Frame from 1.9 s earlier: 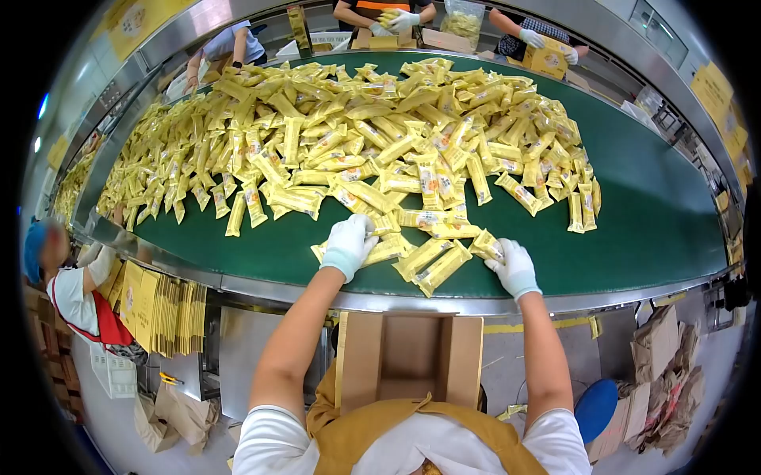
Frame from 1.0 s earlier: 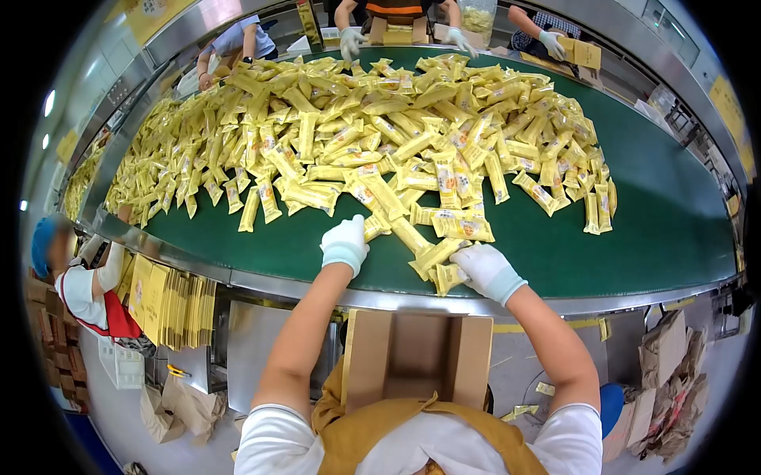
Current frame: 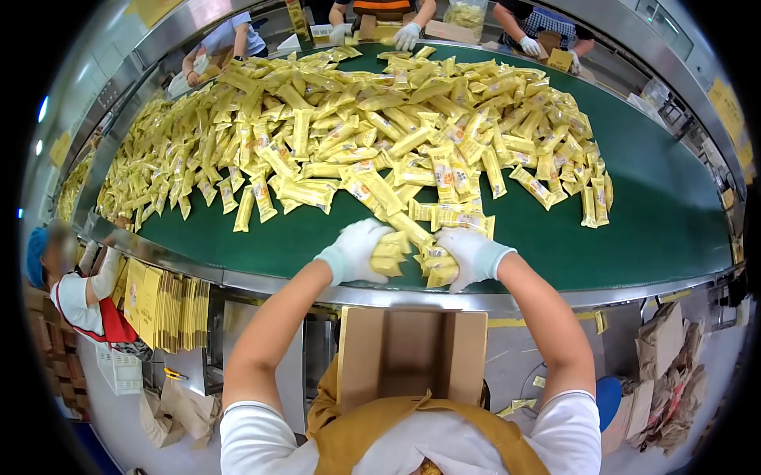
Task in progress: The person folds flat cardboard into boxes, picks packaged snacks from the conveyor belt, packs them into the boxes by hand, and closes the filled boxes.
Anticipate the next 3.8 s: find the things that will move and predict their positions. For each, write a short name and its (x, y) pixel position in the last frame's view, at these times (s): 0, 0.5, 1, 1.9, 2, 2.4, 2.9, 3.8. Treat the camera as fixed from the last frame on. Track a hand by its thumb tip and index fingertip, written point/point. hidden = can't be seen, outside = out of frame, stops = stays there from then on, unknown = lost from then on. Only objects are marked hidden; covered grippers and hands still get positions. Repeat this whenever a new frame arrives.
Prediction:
bunch of yellow snack packets: (388, 252) (409, 255) (396, 252) (413, 351) (413, 348) (405, 336) (364, 331) (364, 331)
bunch of yellow snack packets: (441, 265) (454, 270) (473, 261) (409, 349) (403, 356) (381, 380) (357, 371) (357, 371)
left hand: (383, 279)/(391, 232) (393, 283)/(408, 243) (403, 282)/(391, 220) (409, 350)/(424, 322) (410, 346)/(422, 318) (407, 354)/(422, 316) (386, 188)/(375, 162) (352, 259)/(356, 235)
right hand: (454, 287)/(440, 244) (465, 302)/(463, 261) (466, 287)/(495, 232) (390, 407)/(387, 373) (392, 412)/(390, 379) (388, 391)/(383, 372) (465, 204)/(476, 178) (480, 282)/(477, 254)

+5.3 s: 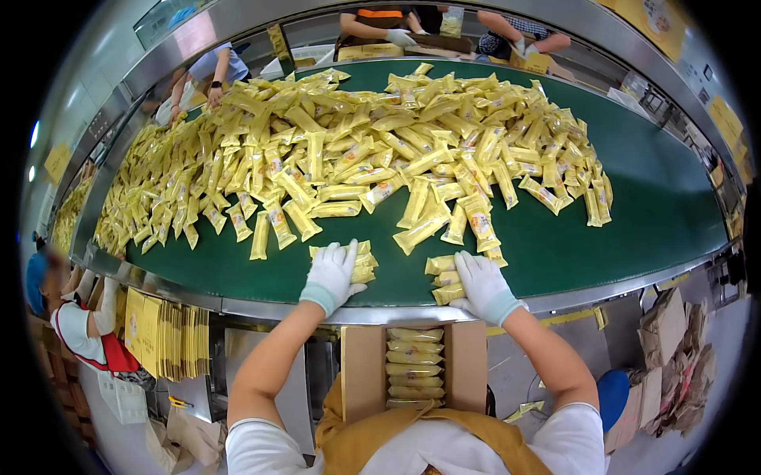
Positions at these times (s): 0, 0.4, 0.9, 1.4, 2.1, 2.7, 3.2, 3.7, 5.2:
bunch of yellow snack packets: (357, 262) (366, 270) (444, 237) (398, 265) (369, 339) (409, 351) (389, 347) stops
bunch of yellow snack packets: (447, 279) (463, 208) (480, 245) (460, 274) (386, 395) (384, 401) (389, 389) stops
bunch of yellow snack packets: hidden hidden hidden hidden hidden hidden hidden (422, 205) (356, 283)
bunch of yellow snack packets: hidden hidden hidden hidden hidden hidden hidden (460, 212) (419, 287)
left hand: (363, 291)/(352, 244) (372, 300)/(351, 247) (447, 268)/(428, 223) (396, 294)/(392, 230) (366, 370)/(380, 306) (397, 371)/(408, 329) (413, 295)/(417, 299) (427, 236)/(424, 209) (351, 303)/(352, 264)
right hand: (452, 303)/(458, 254) (449, 229)/(481, 208) (469, 266)/(490, 245) (459, 301)/(472, 258) (401, 415)/(381, 371) (397, 414)/(386, 385) (489, 271)/(494, 250) (443, 227)/(464, 214) (432, 304)/(432, 272)

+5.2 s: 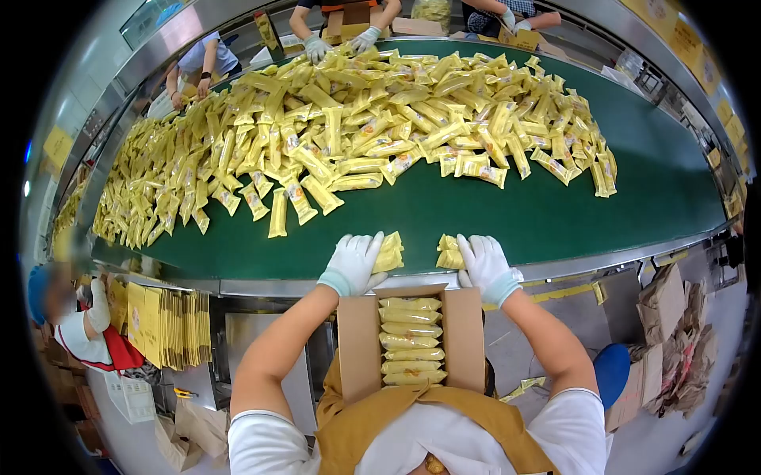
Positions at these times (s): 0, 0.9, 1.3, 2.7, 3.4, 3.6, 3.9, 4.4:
yellow cardboard box: (411, 342) (411, 342) (411, 342) outside outside stops
bunch of yellow snack packets: (386, 252) (418, 339) (396, 328) (396, 328) hidden hidden hidden hidden
bunch of yellow snack packets: (452, 252) (390, 390) (408, 384) (241, 25) hidden hidden hidden hidden
left hand: (380, 274)/(381, 234) (403, 357)/(416, 321) (412, 386)/(417, 346) (256, 92)/(264, 58) outside (324, 246)/(326, 214) (333, 325)/(308, 315) (308, 328)/(313, 319)
right hand: (461, 270)/(461, 237) (397, 382)/(381, 373) (433, 353)/(438, 335) outside outside (435, 149)/(430, 134) (447, 318)/(463, 304) (468, 326)/(475, 305)

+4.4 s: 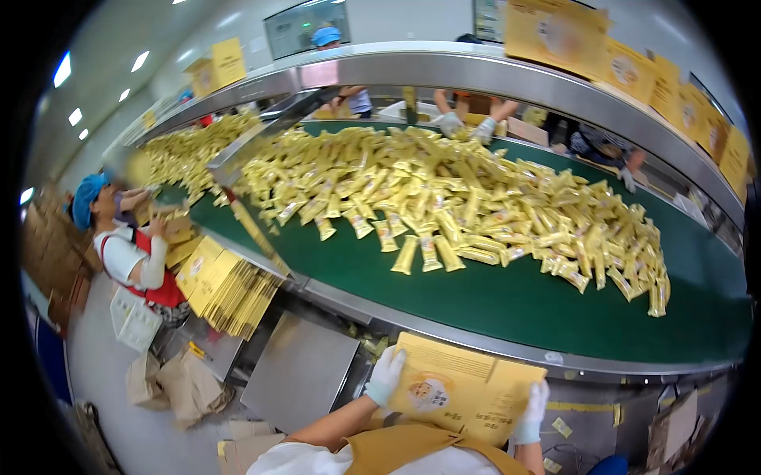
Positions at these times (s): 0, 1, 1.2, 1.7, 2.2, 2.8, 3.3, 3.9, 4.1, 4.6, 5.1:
yellow cardboard box: (464, 387) (462, 394) (462, 375) (460, 381) (466, 360) (464, 380) (445, 383) (423, 383) stops
left hand: (404, 354)/(406, 350) (451, 397)/(430, 387) (447, 394)/(436, 385) (462, 392)/(463, 364) (451, 377)/(457, 309) (419, 363)/(441, 370) (422, 367)/(420, 350) (406, 304)/(405, 280) (390, 239)/(380, 222) (421, 249)/(415, 229) (418, 255)/(416, 229)
right hand: (538, 386)/(543, 375) (505, 401)/(503, 373) (464, 406)/(484, 389) (490, 387)/(524, 352) (537, 368)/(531, 357) (510, 386)/(530, 351) (468, 383)/(495, 352) (524, 318)/(530, 309) (580, 274)/(589, 268) (526, 266)/(542, 261) (636, 315)/(639, 316)

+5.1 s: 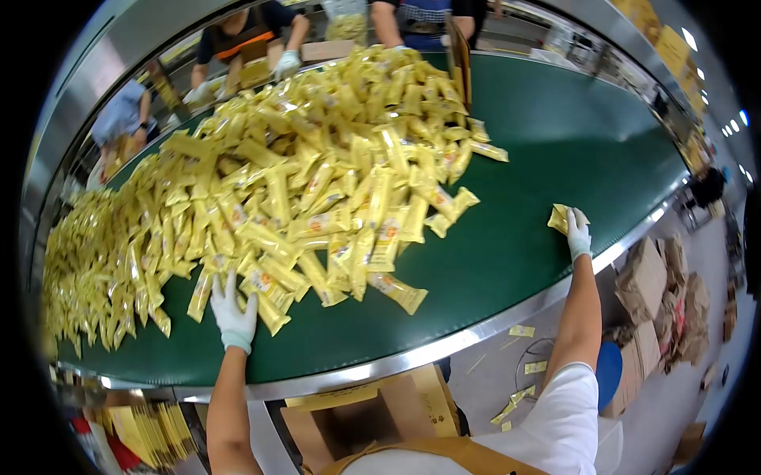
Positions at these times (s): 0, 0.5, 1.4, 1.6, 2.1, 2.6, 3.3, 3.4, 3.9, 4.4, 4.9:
pair of yellow snack packets: (564, 218) (400, 217) hidden hidden hidden hidden hidden hidden hidden hidden hidden
bunch of yellow snack packets: hidden hidden hidden hidden hidden hidden hidden (295, 341) (255, 366) (242, 352) (258, 348)
bunch of yellow snack packets: hidden hidden hidden hidden hidden hidden (303, 348) (340, 310) (374, 321) (382, 309) (397, 284)
left hand: (253, 297)/(231, 269) (255, 302)/(232, 270) (229, 316)/(209, 304) (230, 316)/(211, 304) (232, 315)/(213, 303) (233, 316)/(215, 303) (279, 342)/(260, 311) (299, 353)/(286, 315) (254, 364)/(241, 340) (232, 352)/(206, 320) (263, 364)/(246, 352)
right hand: (566, 212)/(568, 209) (376, 238)/(396, 218) unknown

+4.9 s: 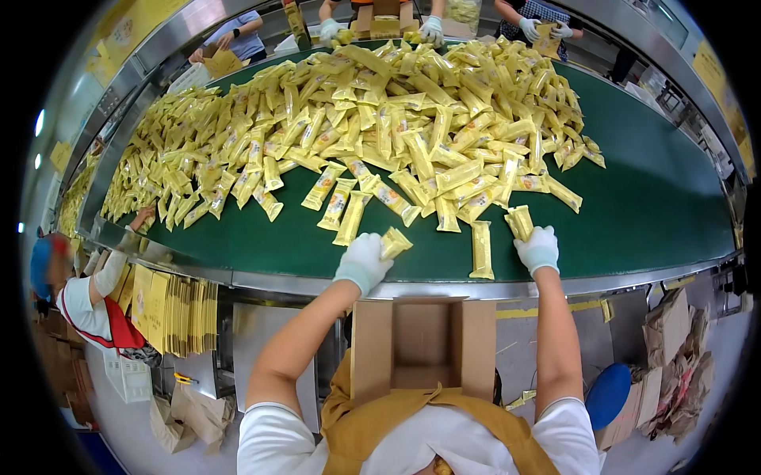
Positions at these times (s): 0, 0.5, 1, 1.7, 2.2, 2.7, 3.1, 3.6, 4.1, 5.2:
bunch of yellow snack packets: (390, 245) (351, 201) (364, 222) (356, 199) (358, 215) (322, 256) (418, 339) (416, 331) (396, 324) (388, 322)
bunch of yellow snack packets: (521, 224) (474, 233) (482, 247) (482, 237) (485, 246) (408, 355) (401, 357) (394, 361) (386, 364) (387, 363)
left hand: (390, 260)/(375, 246) (355, 222)/(347, 203) (375, 251)/(345, 202) (368, 224)/(339, 194) (370, 242)/(335, 191) (332, 280)/(335, 236) (412, 360)/(418, 303) (404, 331)/(419, 304) (389, 349)/(411, 316) (333, 273)/(332, 222)
right hand: (515, 241)/(531, 237) (485, 252)/(492, 231) (484, 274)/(498, 232) (489, 265)/(494, 225) (479, 271)/(500, 219) (426, 371)/(403, 325) (397, 382)/(392, 361) (387, 368)/(388, 358) (400, 372)/(399, 354) (434, 270)/(447, 230)

